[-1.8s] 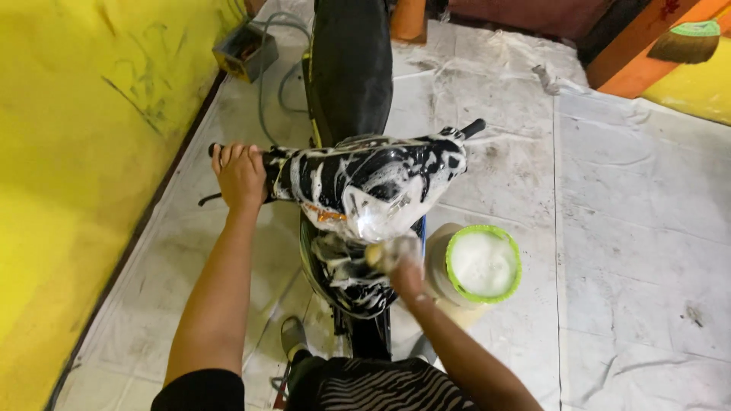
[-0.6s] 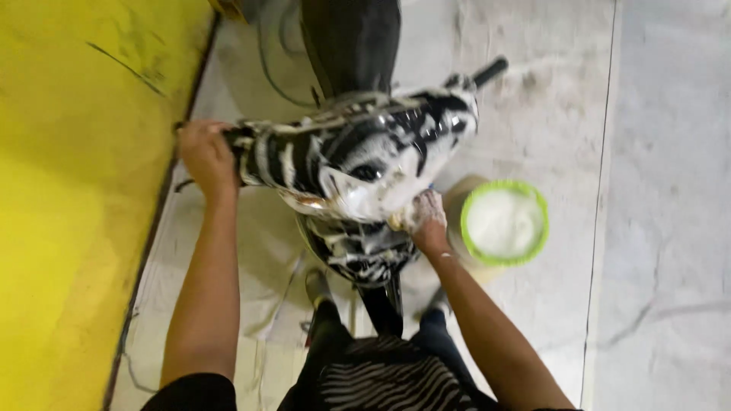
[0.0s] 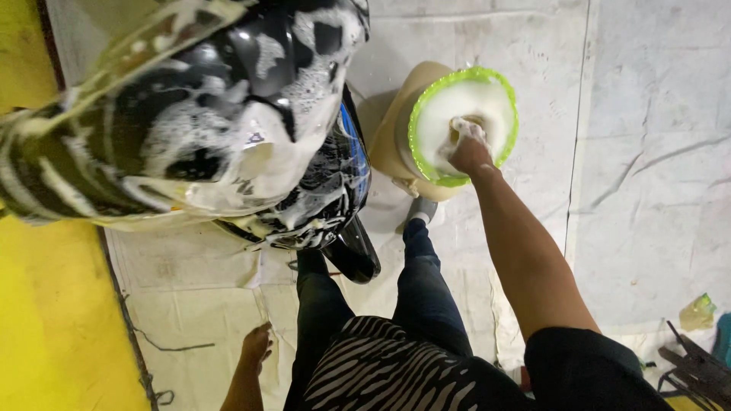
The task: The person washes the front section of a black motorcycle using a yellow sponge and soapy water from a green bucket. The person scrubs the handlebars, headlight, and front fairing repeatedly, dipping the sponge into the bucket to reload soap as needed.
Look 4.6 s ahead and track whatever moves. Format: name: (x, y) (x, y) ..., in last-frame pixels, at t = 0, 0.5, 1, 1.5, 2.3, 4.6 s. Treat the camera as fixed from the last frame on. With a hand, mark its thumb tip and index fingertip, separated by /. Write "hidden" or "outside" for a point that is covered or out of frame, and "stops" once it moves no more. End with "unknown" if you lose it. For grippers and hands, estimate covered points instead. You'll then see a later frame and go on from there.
yellow sponge: (466, 129) (483, 127) (523, 124) (485, 132) (241, 46) (351, 153)
black motorcycle handlebar with headlight: (206, 114) (206, 114) (206, 114) (206, 114) (230, 83) (233, 90)
left hand: (265, 326)/(271, 320) (245, 264)/(253, 276) (258, 313)/(264, 312) (253, 264)/(253, 259) (5, 98)/(12, 93) (1, 108)/(10, 106)
right hand: (446, 148)/(455, 121) (481, 140)/(491, 126) (518, 118)/(518, 112) (505, 128)/(507, 101) (243, 53)/outside (341, 165)/(346, 140)

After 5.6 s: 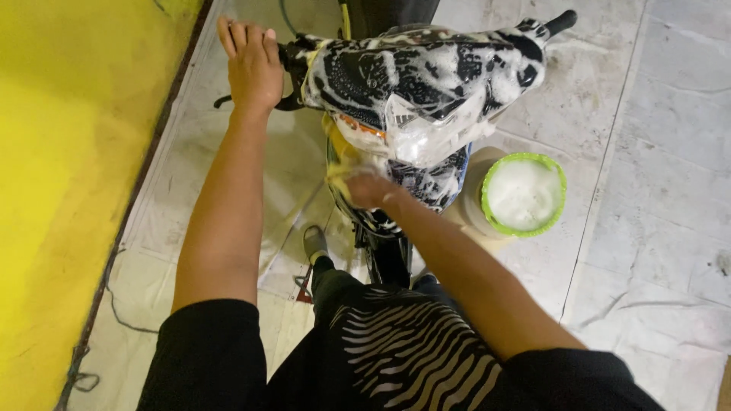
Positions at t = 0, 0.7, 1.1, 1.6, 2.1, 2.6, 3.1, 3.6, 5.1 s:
yellow sponge: (346, 177) (474, 154) (443, 181) (509, 132) (516, 103) (539, 82) (388, 153) (319, 109) (429, 174)
left hand: (270, 36)/(265, 37) (269, 31)/(263, 36) (271, 34)/(264, 37) (265, 35)/(261, 38) (265, 38)/(261, 38) (263, 35)/(259, 46) (262, 33)/(257, 42) (262, 31)/(256, 36) (256, 33)/(250, 35)
right hand: (352, 186)/(338, 176) (462, 157)/(473, 154) (443, 190)/(442, 172) (512, 133)/(517, 128) (510, 120)/(506, 117) (523, 100)/(538, 98) (381, 184)/(383, 165) (333, 143)/(313, 126) (450, 174)/(420, 162)

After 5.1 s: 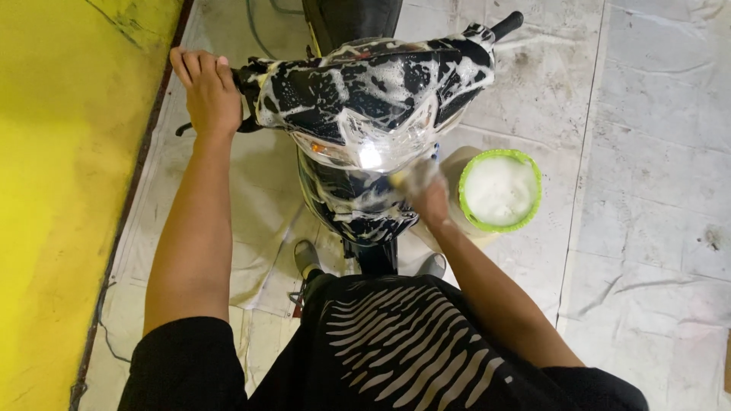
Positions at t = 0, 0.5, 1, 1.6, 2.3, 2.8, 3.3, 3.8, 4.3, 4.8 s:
yellow sponge: (409, 179) (439, 146) (437, 151) (420, 174) (437, 144) (434, 198) (423, 163) (418, 197) (338, 217) (387, 224)
right hand: (430, 177)/(399, 168) (442, 164)/(438, 161) (424, 166)/(436, 153) (429, 186)/(422, 170) (420, 157)/(449, 126) (437, 203)/(433, 196) (412, 165)/(426, 144) (419, 219)/(420, 201) (339, 235)/(337, 217) (406, 222)/(415, 213)

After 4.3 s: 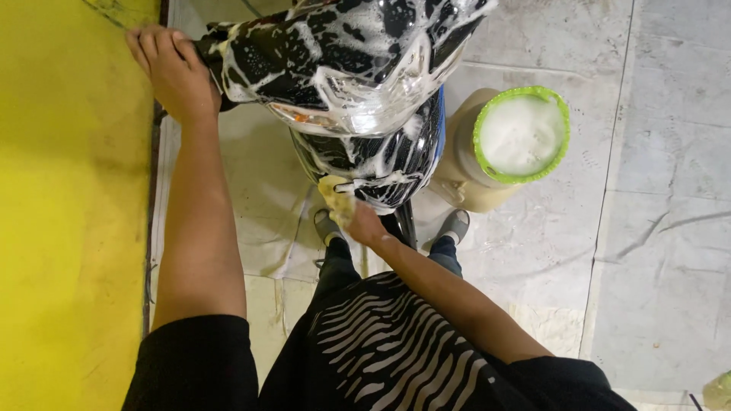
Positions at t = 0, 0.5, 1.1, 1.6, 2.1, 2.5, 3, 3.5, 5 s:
yellow sponge: (337, 198) (390, 201) (410, 195) (410, 201) (427, 144) (374, 170) (386, 165) (315, 138) (447, 30)
black motorcycle handlebar with headlight: (354, 57) (341, 64) (341, 66) (339, 65) (342, 61) (338, 63) (332, 60) (328, 38) (448, 18)
left hand: (176, 35)/(178, 39) (173, 39)/(174, 40) (179, 45)/(174, 35) (180, 46)/(182, 48) (172, 37)/(173, 39) (172, 38)/(174, 42) (171, 40)/(172, 42) (200, 26)/(196, 19) (310, 103)/(310, 103)
right hand: (340, 216)/(337, 197) (409, 196)/(420, 186) (438, 158)/(438, 156) (412, 197)/(429, 189) (438, 148)/(443, 140) (373, 170)/(374, 160) (406, 153)/(399, 145) (330, 129)/(321, 116) (437, 15)/(434, 9)

